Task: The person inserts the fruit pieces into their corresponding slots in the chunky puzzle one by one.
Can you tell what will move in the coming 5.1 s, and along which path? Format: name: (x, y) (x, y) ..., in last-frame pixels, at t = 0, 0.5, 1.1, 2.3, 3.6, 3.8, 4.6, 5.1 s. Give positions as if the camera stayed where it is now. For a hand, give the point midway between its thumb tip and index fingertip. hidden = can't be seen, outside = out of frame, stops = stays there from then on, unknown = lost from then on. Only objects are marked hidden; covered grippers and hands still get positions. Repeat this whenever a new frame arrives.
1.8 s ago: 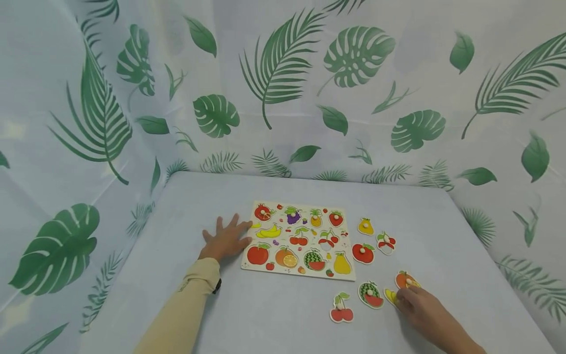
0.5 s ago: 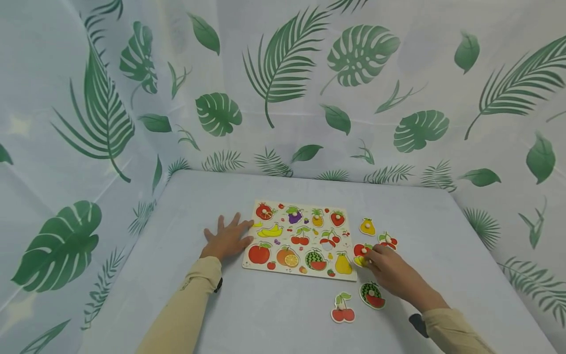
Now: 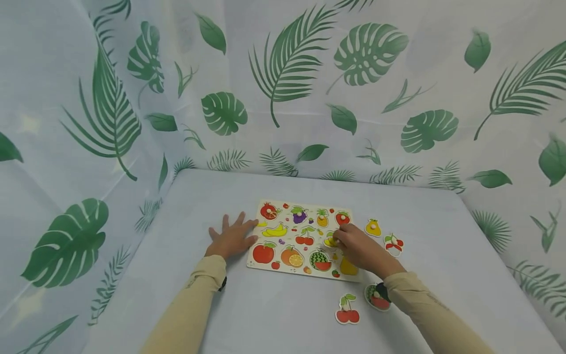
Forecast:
yellow banana puzzle piece: (333, 242) (298, 226) (271, 231) (270, 233) (275, 230) stops
right hand: (343, 244) (307, 227) (282, 232) (280, 233) (362, 230) (382, 234) (395, 270) (369, 296)

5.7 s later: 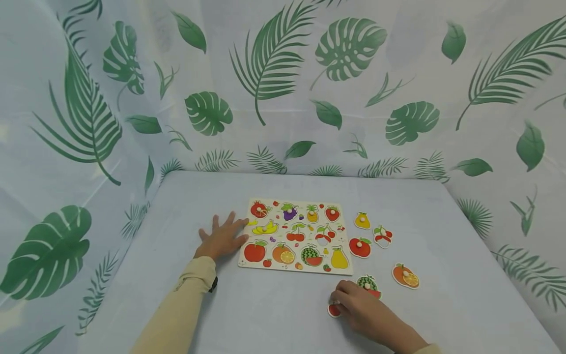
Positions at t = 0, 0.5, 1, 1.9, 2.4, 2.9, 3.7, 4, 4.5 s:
red cherry pair puzzle piece: (335, 306) (333, 301) (315, 259) (294, 233) stops
right hand: (343, 308) (342, 300) (323, 259) (301, 232) (300, 232) (300, 232) (337, 221) (362, 220) (387, 224)

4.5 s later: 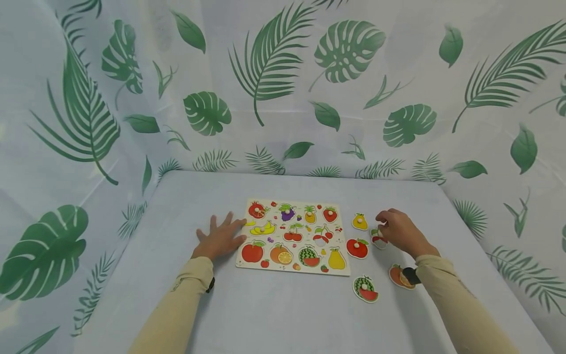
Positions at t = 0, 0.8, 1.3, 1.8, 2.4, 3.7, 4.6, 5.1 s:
red berry cluster puzzle piece: (378, 238) (377, 237) (377, 236) (367, 231) (342, 231) (320, 234) stops
right hand: (384, 225) (387, 236) (387, 236) (377, 229) (351, 229) (329, 235) (331, 234) (355, 244)

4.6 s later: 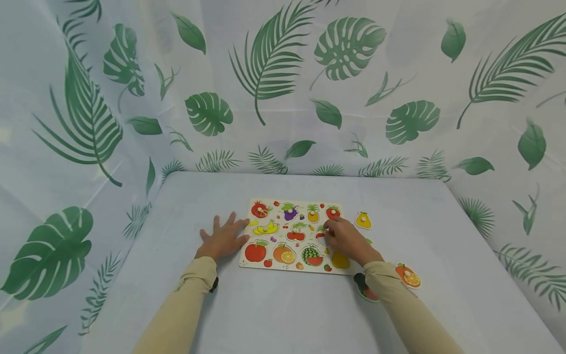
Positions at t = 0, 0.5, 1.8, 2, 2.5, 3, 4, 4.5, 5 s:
red apple puzzle piece: hidden hidden (358, 246) (358, 246) (353, 241) (306, 238) (252, 252) stops
right hand: (333, 233) (358, 243) (367, 247) (365, 247) (360, 240) (315, 238) (261, 248) stops

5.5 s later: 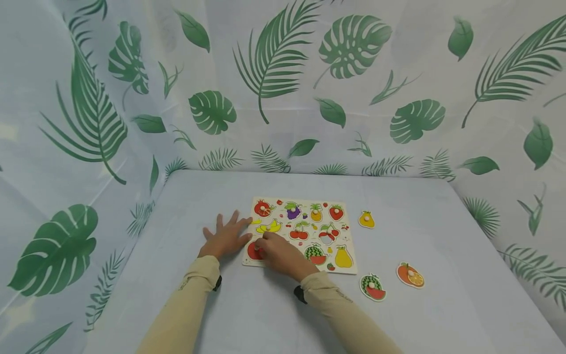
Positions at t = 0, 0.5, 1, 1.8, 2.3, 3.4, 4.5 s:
orange fruit puzzle piece: (410, 274) (410, 274) (410, 274) (408, 273) (407, 273) (354, 252) (287, 253)
right hand: (268, 251) (305, 242) (363, 242) (415, 272) (416, 272) (362, 251) (297, 250)

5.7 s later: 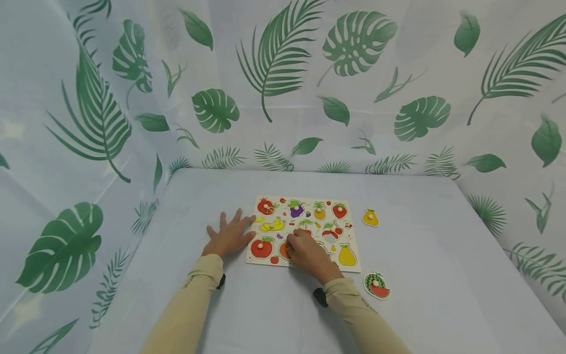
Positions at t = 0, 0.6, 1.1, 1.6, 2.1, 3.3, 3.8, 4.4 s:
watermelon puzzle piece: (377, 286) (377, 286) (377, 286) (376, 286) (374, 285) (374, 279) (348, 261) (318, 254)
right hand: (297, 249) (297, 250) (315, 254) (358, 260) (380, 277) (382, 279) (357, 262) (328, 254)

